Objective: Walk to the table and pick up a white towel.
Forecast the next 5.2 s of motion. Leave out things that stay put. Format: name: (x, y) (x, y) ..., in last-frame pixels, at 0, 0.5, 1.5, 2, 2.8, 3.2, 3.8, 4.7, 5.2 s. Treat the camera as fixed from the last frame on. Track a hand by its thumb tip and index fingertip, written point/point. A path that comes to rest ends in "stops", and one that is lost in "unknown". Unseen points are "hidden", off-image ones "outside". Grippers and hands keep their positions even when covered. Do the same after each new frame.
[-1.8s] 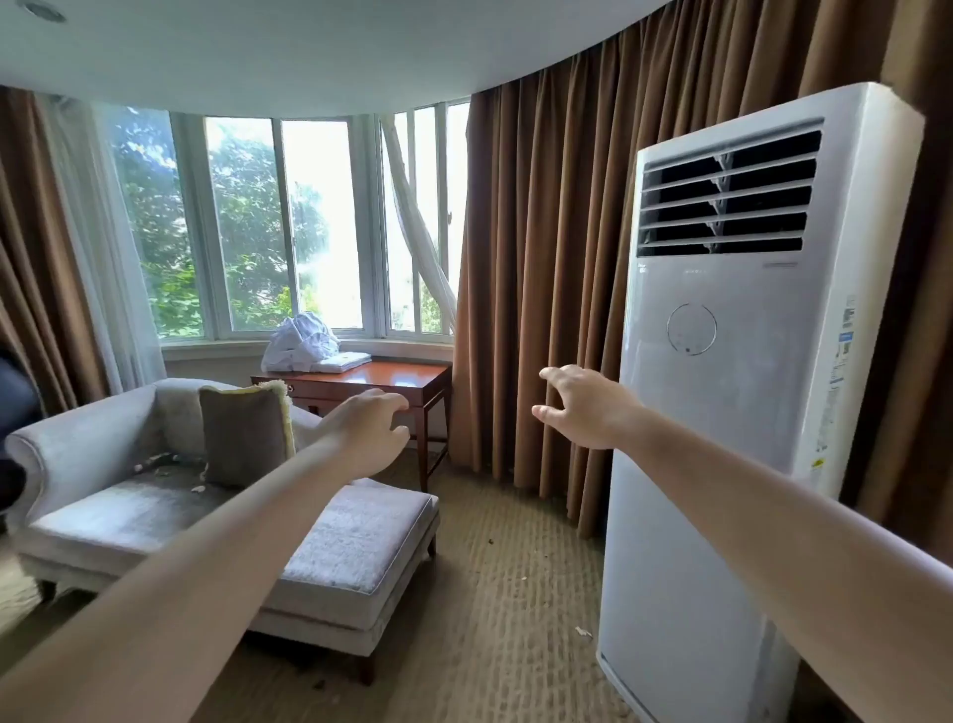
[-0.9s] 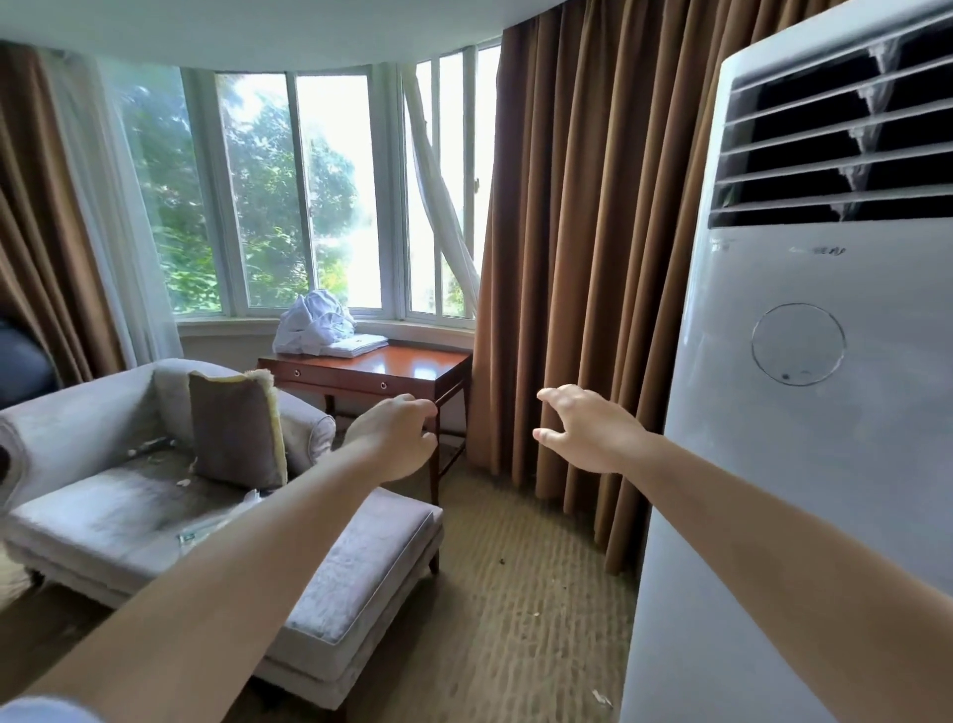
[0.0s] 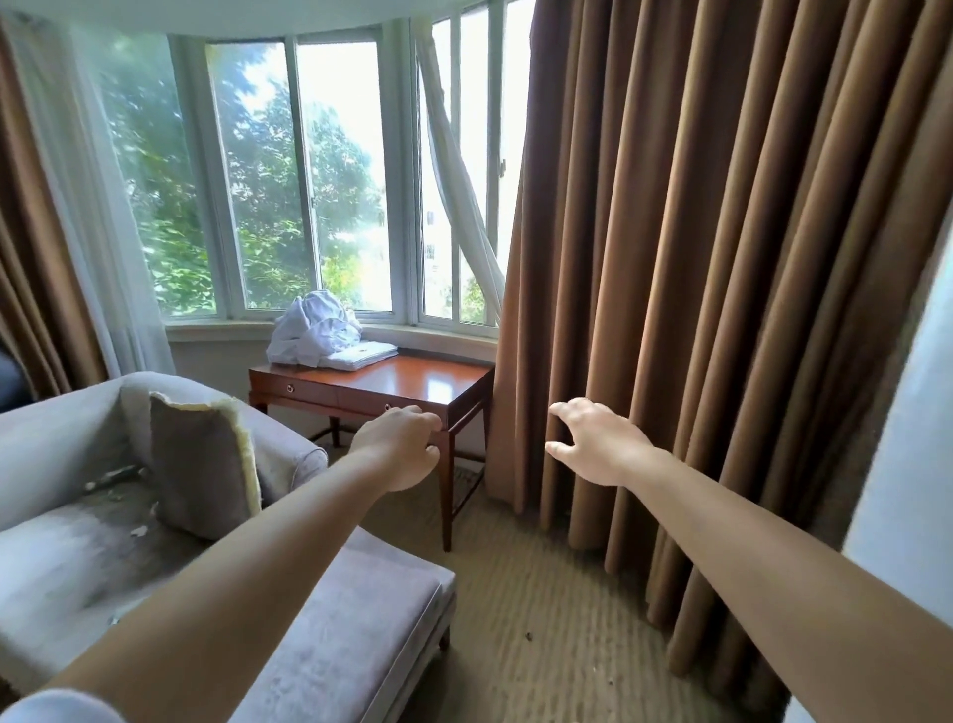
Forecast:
left hand: (434, 439)/(442, 417) (451, 398)/(453, 385) (455, 350)/(454, 346) (434, 337)/(433, 334) (409, 333)/(405, 331) (383, 331)/(380, 329) (343, 335)/(343, 333) (347, 357)/(349, 356) (349, 363)/(350, 360)
right hand: (544, 439)/(548, 398) (529, 397)/(532, 372) (501, 346)/(498, 335) (472, 331)/(468, 322) (435, 330)/(430, 324) (410, 331)/(405, 325) (372, 338)/(371, 334) (361, 356)/(362, 354) (358, 364)/(361, 361)

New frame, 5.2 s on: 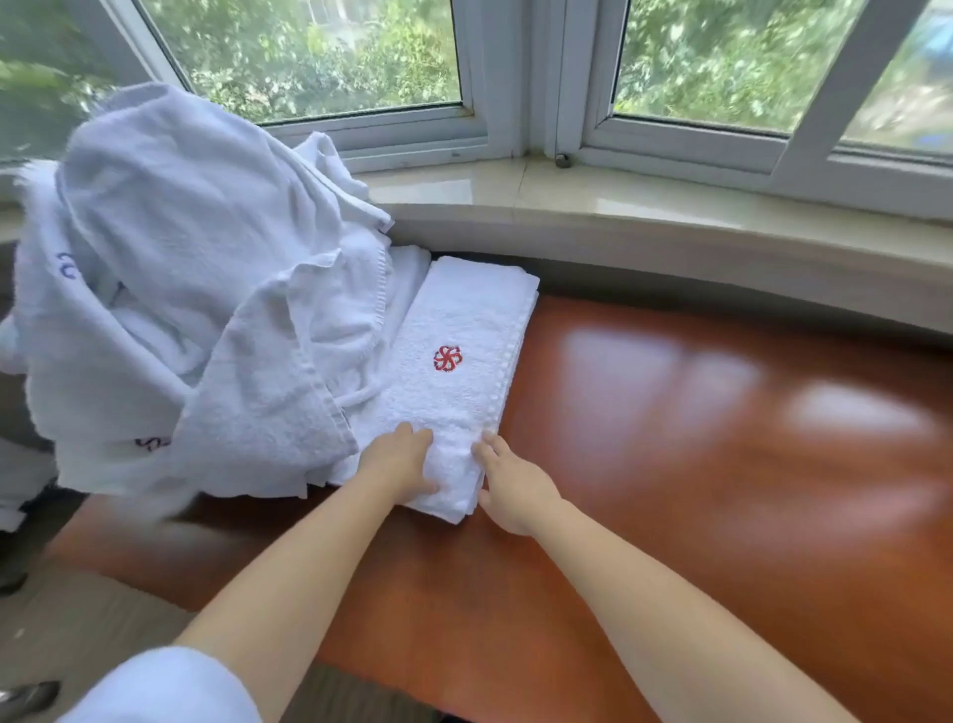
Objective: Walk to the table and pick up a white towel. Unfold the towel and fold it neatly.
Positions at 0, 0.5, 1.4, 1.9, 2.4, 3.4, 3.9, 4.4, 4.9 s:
white hand towel with red flower emblem: (276, 388) (276, 388) (313, 403) (308, 467) (358, 472) (332, 503) (358, 511) (534, 546) (714, 376)
left hand: (437, 479)/(428, 441) (420, 459)/(420, 450) (284, 385)/(301, 345) (273, 489)/(295, 424) (258, 428)/(290, 415) (287, 394)/(288, 400) (317, 432)/(345, 383) (482, 541)/(512, 541) (594, 389)/(604, 349)
right hand: (481, 487)/(475, 441) (471, 485)/(467, 472) (342, 402)/(342, 357) (328, 447)/(343, 458) (415, 423)/(415, 414) (333, 509)/(326, 466) (392, 444)/(406, 442) (531, 463)/(562, 449) (760, 375)/(799, 277)

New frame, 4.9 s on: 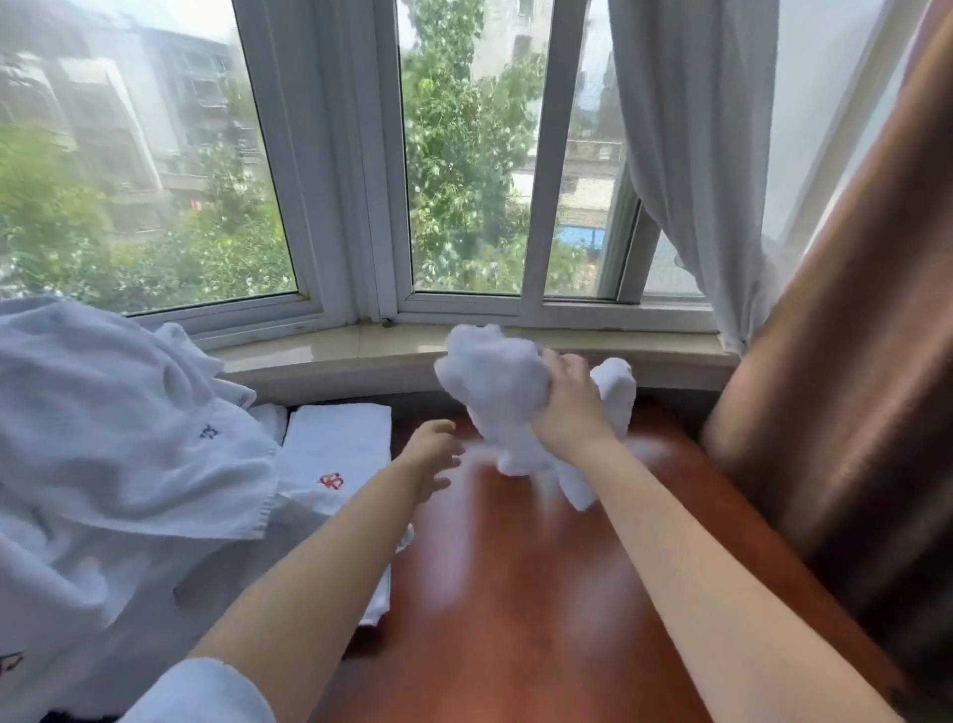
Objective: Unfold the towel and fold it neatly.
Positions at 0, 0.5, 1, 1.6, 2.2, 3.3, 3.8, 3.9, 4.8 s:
white hand towel with red flower emblem: (521, 410) (513, 514) (524, 572) (540, 628) (537, 624) (560, 661) (563, 499) (561, 436) (554, 546)
left hand: (460, 451)/(458, 425) (466, 651)/(466, 656) (481, 681)/(456, 646) outside/(421, 654) (450, 604)/(423, 591) (475, 474)/(472, 492) (462, 365)/(470, 364) (442, 354)/(454, 355) (472, 604)/(465, 592)
right hand: (541, 401)/(539, 352) (551, 644)/(552, 594) (565, 695)/(560, 648) (583, 689)/(591, 686) (616, 630)/(630, 599) (677, 475)/(685, 480) (684, 360)/(682, 361) (715, 342)/(707, 344) (671, 617)/(672, 610)

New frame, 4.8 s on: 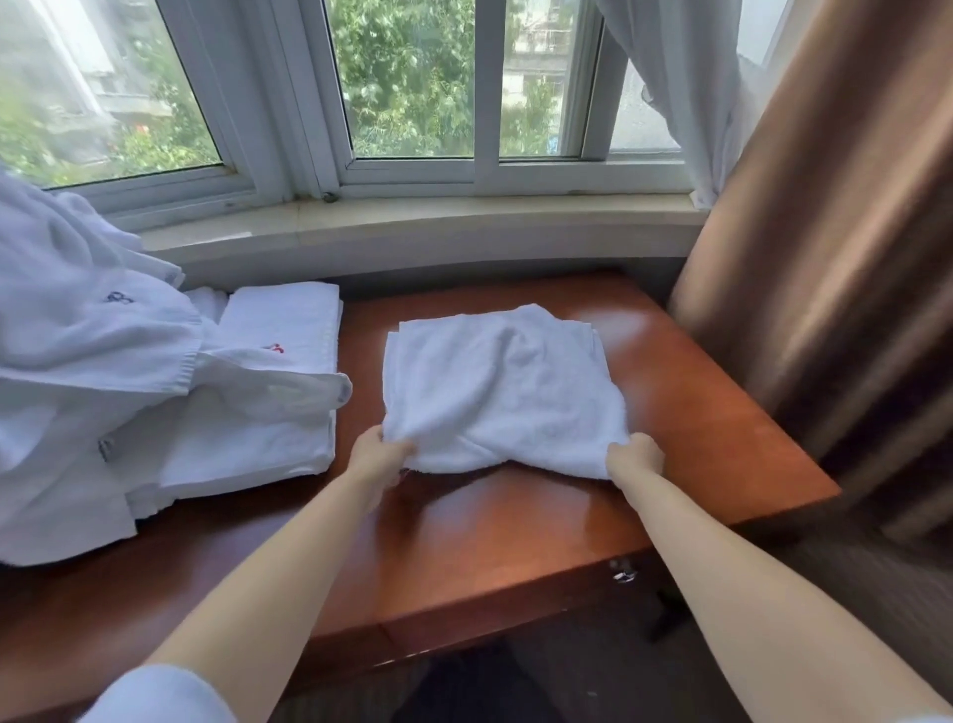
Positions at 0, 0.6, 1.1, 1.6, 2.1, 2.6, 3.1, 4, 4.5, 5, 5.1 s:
white hand towel with red flower emblem: (502, 394) (500, 446) (494, 456) (492, 454) (505, 466) (501, 460) (501, 442) (505, 301) (513, 355) (510, 357) (517, 390)
left hand: (416, 448)/(410, 439) (361, 532)/(346, 524) (400, 407)/(374, 399) (389, 359)/(377, 363) (387, 387)/(389, 385) (376, 379)/(369, 385) (395, 334)/(384, 335) (308, 136)/(288, 151) (348, 239)/(345, 220) (289, 139)/(294, 139) (310, 172)/(320, 172)
right hand: (618, 452)/(622, 449) (666, 480)/(689, 473) (610, 398)/(621, 390) (578, 355)/(585, 346) (621, 359)/(623, 362) (579, 346)/(591, 353) (567, 320)/(571, 325) (755, 122)/(738, 146) (730, 194)/(722, 194) (831, 119)/(822, 121) (809, 142)/(803, 146)

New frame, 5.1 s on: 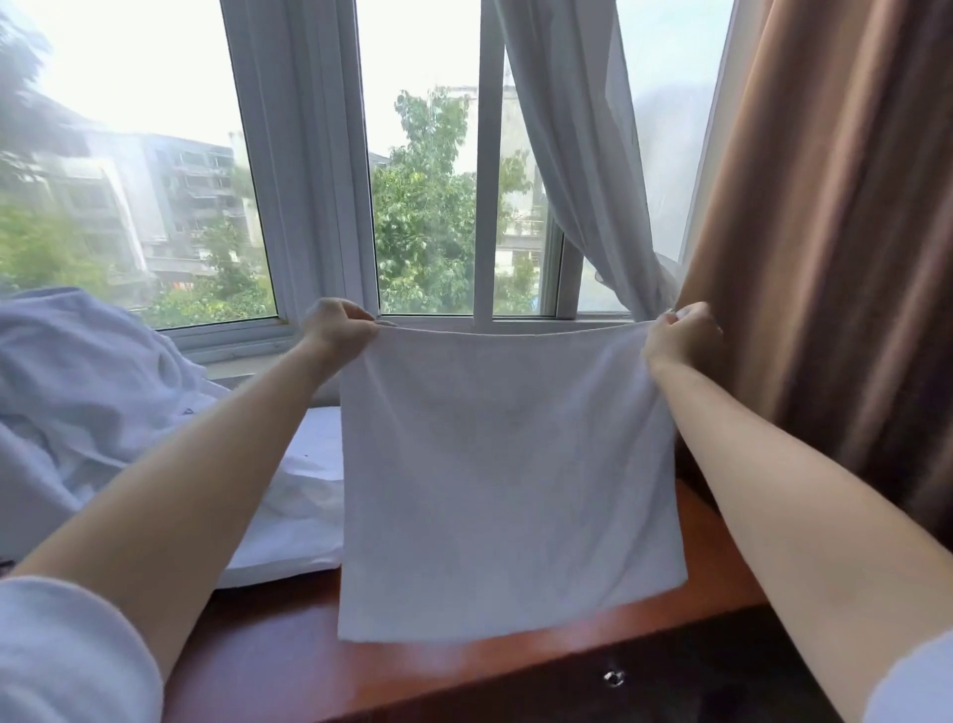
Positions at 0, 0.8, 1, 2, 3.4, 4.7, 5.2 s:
white hand towel with red flower emblem: (506, 477) (509, 525) (506, 536) (506, 541) (427, 556) (412, 522) (297, 479)
white hand towel with red flower emblem: (305, 484) (305, 484) (305, 484) (305, 484) (211, 488) (202, 531) (202, 531)
left hand: (374, 327)/(381, 327) (386, 519)/(395, 515) (382, 579)/(386, 588) (398, 573)/(387, 561) (212, 547)/(204, 538) (413, 499)/(427, 487) (296, 438)/(305, 430)
right hand: (680, 315)/(681, 317) (629, 494)/(631, 496) (638, 555)/(646, 555) (608, 548)/(651, 567) (469, 529)/(494, 508) (479, 481)/(475, 463) (376, 408)/(374, 393)

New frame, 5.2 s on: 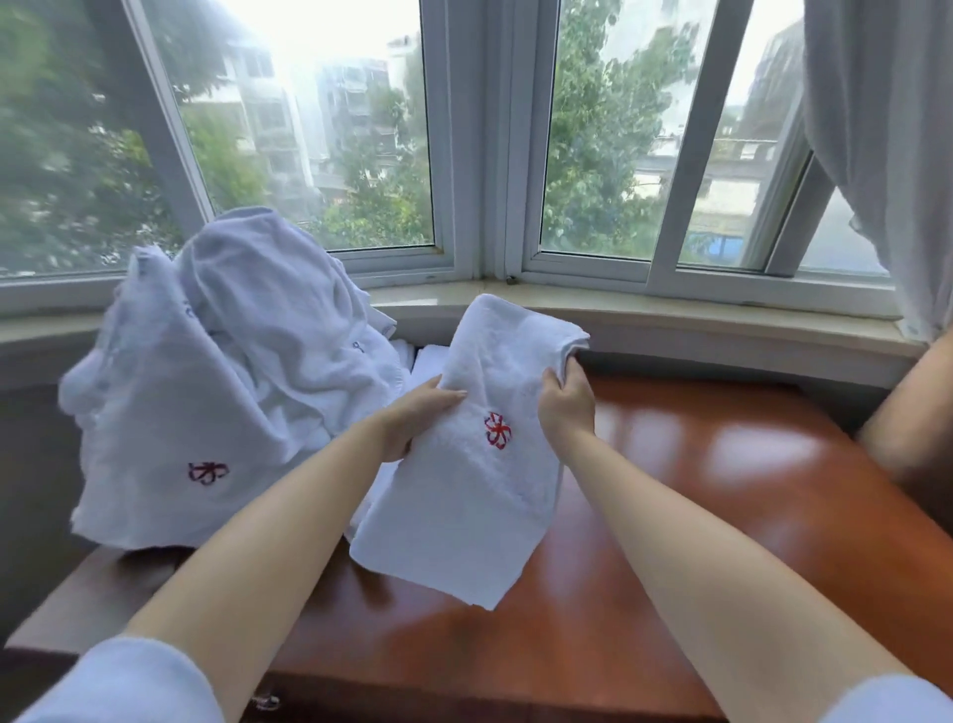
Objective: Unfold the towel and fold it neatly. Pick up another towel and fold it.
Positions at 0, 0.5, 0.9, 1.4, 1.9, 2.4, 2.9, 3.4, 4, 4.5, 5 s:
white hand towel with red flower emblem: (476, 455) (443, 362) (444, 373) (420, 382) (409, 405) stops
white hand towel with red flower emblem: (372, 471) (372, 471) (372, 471) (372, 471) (343, 470) (319, 481) (300, 479) (344, 481) (254, 519) stops
white towel with small blue mark: (283, 313) (283, 313) (283, 313) (283, 313) (283, 313) (283, 313) (283, 313) (295, 325) (287, 317) (327, 403) (353, 452)
left hand: (467, 395)/(475, 388) (426, 368)/(434, 360) (438, 385)/(422, 382) (403, 445)/(397, 428) (380, 423)/(385, 406) (230, 380)/(196, 343) (208, 394)/(194, 364) (304, 363)/(267, 359) (313, 402)/(317, 408) (264, 349)/(194, 311) (316, 386)/(335, 382)
right hand: (551, 372)/(547, 352) (491, 340)/(484, 326) (486, 381)/(503, 371) (467, 446)/(488, 415) (462, 468)/(476, 439) (354, 424)/(353, 405) (333, 465)/(327, 419) (379, 494)/(384, 489) (362, 346)/(380, 356) (334, 445)/(347, 413) (350, 424)/(351, 406)

